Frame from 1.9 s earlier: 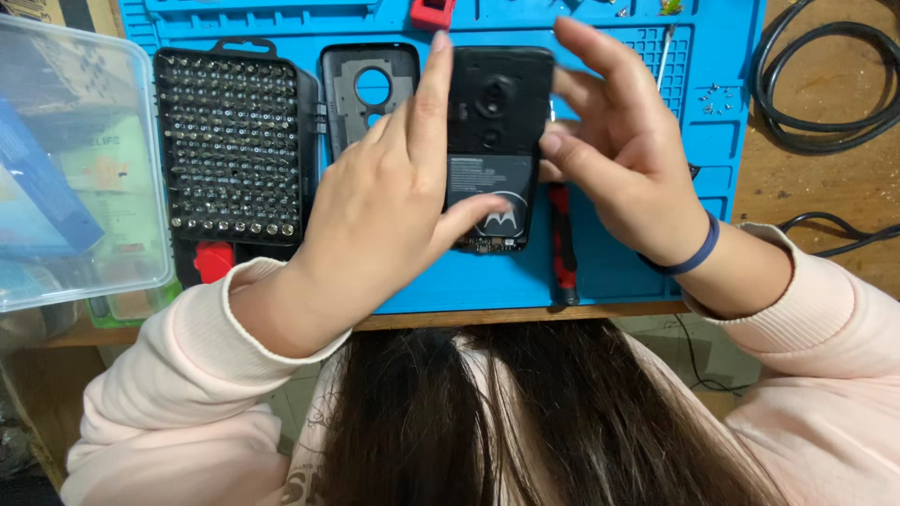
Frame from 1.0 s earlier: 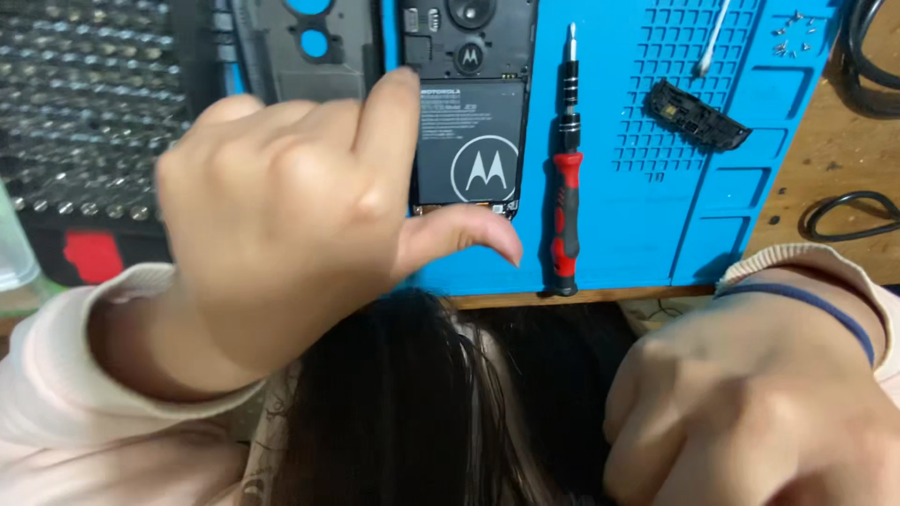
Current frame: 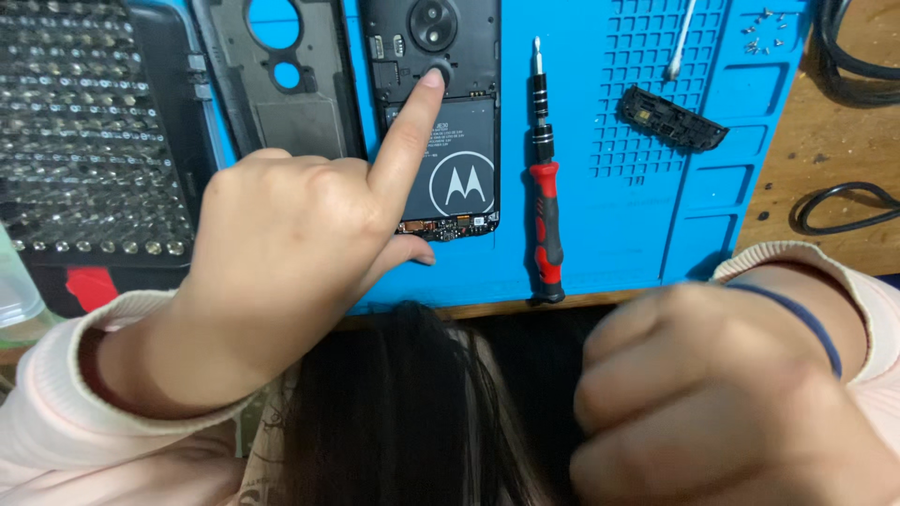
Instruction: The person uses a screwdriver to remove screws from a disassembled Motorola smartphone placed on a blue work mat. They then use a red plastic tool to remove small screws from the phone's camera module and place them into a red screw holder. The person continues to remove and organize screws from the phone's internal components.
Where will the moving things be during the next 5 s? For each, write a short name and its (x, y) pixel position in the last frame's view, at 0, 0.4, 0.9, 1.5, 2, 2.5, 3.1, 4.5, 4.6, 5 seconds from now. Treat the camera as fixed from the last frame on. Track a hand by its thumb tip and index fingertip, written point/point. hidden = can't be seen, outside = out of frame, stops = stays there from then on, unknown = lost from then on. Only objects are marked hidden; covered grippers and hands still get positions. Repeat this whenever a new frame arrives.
small black plastic phone bottom cover: (672, 119) (667, 121) (679, 92) (534, 253) (478, 217) (475, 210) (475, 243) stops
red and black screwdriver: (544, 183) (544, 183) (544, 183) (544, 183) (544, 183) (544, 183) (568, 172) (553, 323) (557, 331) (555, 336)
left hand: (418, 270)/(429, 88) (439, 243)/(405, 74) (413, 245)/(402, 125) (487, 299)/(479, 251) (370, 233)/(382, 263) (413, 196)/(392, 264) (384, 285)/(396, 323) (428, 274)/(400, 324) (422, 279)/(415, 295) (418, 282)/(425, 286)
right hand: outside/(713, 491) (655, 115)/(691, 53) (659, 70)/(674, 55) (643, 353)/(593, 341) (504, 242)/(536, 221) (496, 235)/(535, 210) (565, 262)/(549, 236) (589, 404)/(569, 369) (599, 416)/(582, 384) (606, 418)/(576, 389)

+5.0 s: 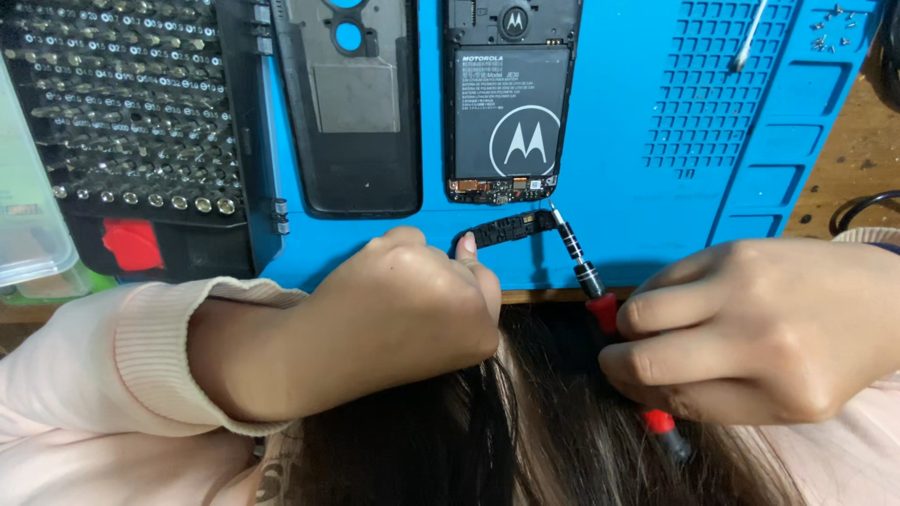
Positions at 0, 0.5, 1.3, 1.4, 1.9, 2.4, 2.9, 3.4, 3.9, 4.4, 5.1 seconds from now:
small black plastic phone bottom cover: (505, 229) (505, 230) (512, 226) (512, 226) (509, 230) (505, 239) (526, 206) (514, 194) (527, 189) (504, 189) (502, 187)
red and black screwdriver: (609, 320) (576, 298) (547, 301) (551, 301) (581, 313) (606, 304) (640, 133) (662, 127) stops
left hand: (456, 261)/(462, 266) (461, 259)/(462, 270) (452, 267)/(460, 264) (455, 259)/(450, 280) (454, 260)/(469, 245) (445, 257)/(461, 246) (417, 197)/(436, 240) (486, 174)/(434, 206) (439, 166)/(468, 176) (477, 256)/(497, 210) (478, 263)/(493, 205)
right hand: (671, 405)/(628, 376) (637, 376)/(609, 347) (621, 369)/(596, 345) (616, 374)/(610, 348) (652, 388)/(602, 368) (668, 399)/(615, 377) (647, 199)/(620, 197) (555, 215)/(584, 183) (552, 188)/(602, 187) (557, 243)/(527, 210) (566, 229)/(517, 200)

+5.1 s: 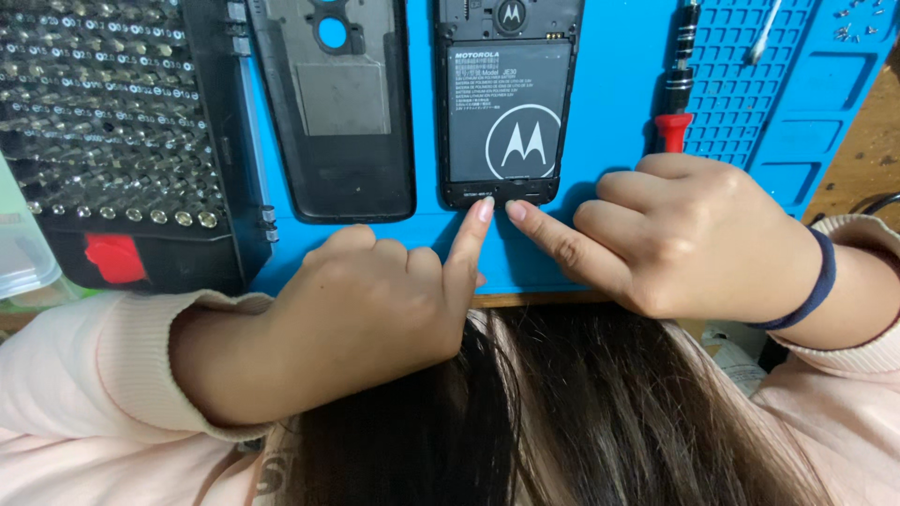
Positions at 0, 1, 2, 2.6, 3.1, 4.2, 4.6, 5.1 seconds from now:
left hand: (475, 270)/(490, 211) (435, 254)/(490, 213) (483, 271)/(452, 205) (492, 265)/(476, 193) (487, 269)/(455, 202) (477, 280)/(467, 203) (501, 270)/(505, 206) (497, 266)/(498, 204)
right hand: (566, 235)/(515, 206) (587, 224)/(542, 206) (577, 222)/(567, 211) (576, 211)/(566, 189) (574, 210)/(562, 188) (544, 213)/(582, 222) (542, 230)/(560, 210) (540, 236)/(555, 198)

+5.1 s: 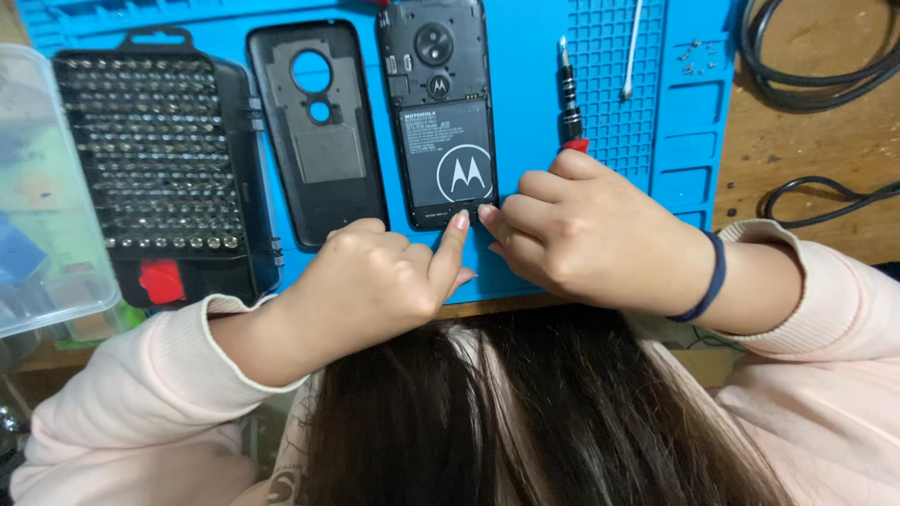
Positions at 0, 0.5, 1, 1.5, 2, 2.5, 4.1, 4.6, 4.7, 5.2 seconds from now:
left hand: (466, 276)/(459, 224) (472, 278)/(462, 238) (264, 290)/(203, 251) (240, 323)/(221, 337) (219, 282)/(214, 308) (247, 274)/(207, 291) unknown
right hand: (489, 241)/(496, 212) (611, 127)/(542, 154) (589, 162)/(543, 192) (559, 171)/(521, 188) (557, 173)/(520, 190) (561, 158)/(525, 174) (233, 308)/(236, 294) outside outside (380, 385)/(339, 396)

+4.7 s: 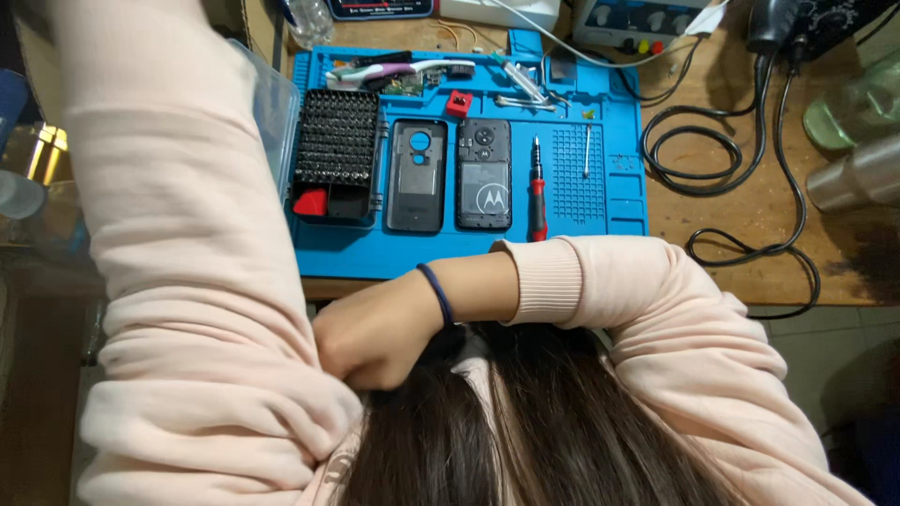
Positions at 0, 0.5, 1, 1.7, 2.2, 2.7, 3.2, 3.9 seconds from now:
red and black screwdriver: (537, 197) (537, 197) (537, 197) (537, 197) (537, 197) (531, 163) (533, 166) (582, 106)
red magnetizer screw holder: (458, 104) (462, 106) (461, 107) (495, 142) stops
right hand: (349, 381)/(345, 392) (434, 289)/(408, 288) (506, 164)/(495, 171) (526, 130)/(520, 114) (534, 134)/(526, 141) (552, 177)/(530, 184) (539, 183)/(539, 189) (556, 133)/(571, 125)

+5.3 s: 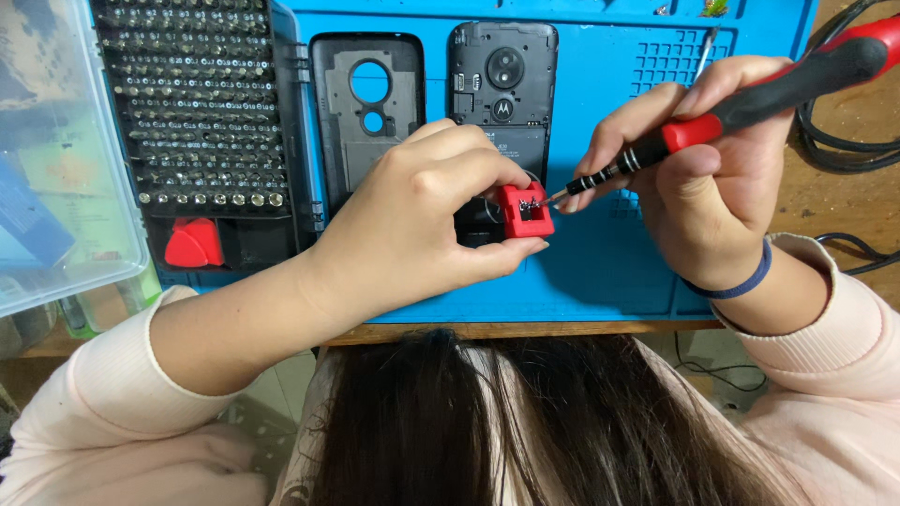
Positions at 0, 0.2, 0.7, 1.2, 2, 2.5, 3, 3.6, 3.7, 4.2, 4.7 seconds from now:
red and black screwdriver: (724, 121) (719, 120) (716, 121) (724, 112) (742, 97) (801, 68) (817, 22) (783, 26) (770, 23) outside (744, 18)
red magnetizer screw holder: (526, 209) (526, 209) (526, 211) (526, 210) (529, 205) (501, 162) (433, 7) outside stops
tiny metal screw: hidden hidden hidden hidden (556, 204) (588, 173) (598, 90) (585, 91) (576, 84) (587, 41) (559, 97)
left hand: (537, 244)/(523, 192) (534, 243)/(521, 192) (534, 243)/(521, 192) (532, 242)/(522, 188) (530, 237)/(542, 175) (493, 191)/(514, 147) (446, 54)/outside (435, 40)/outside (457, 81)/outside (518, 306)/(539, 158) (526, 215)/(538, 158)
right hand: (698, 158)/(695, 109) (693, 160)/(690, 107) (688, 160)/(688, 107) (699, 148)/(691, 101) (738, 127)/(708, 91) (805, 91)/(766, 63) (816, 28)/(793, 15) (793, 30)/(763, 18) (795, 22)/(756, 12) outside outside

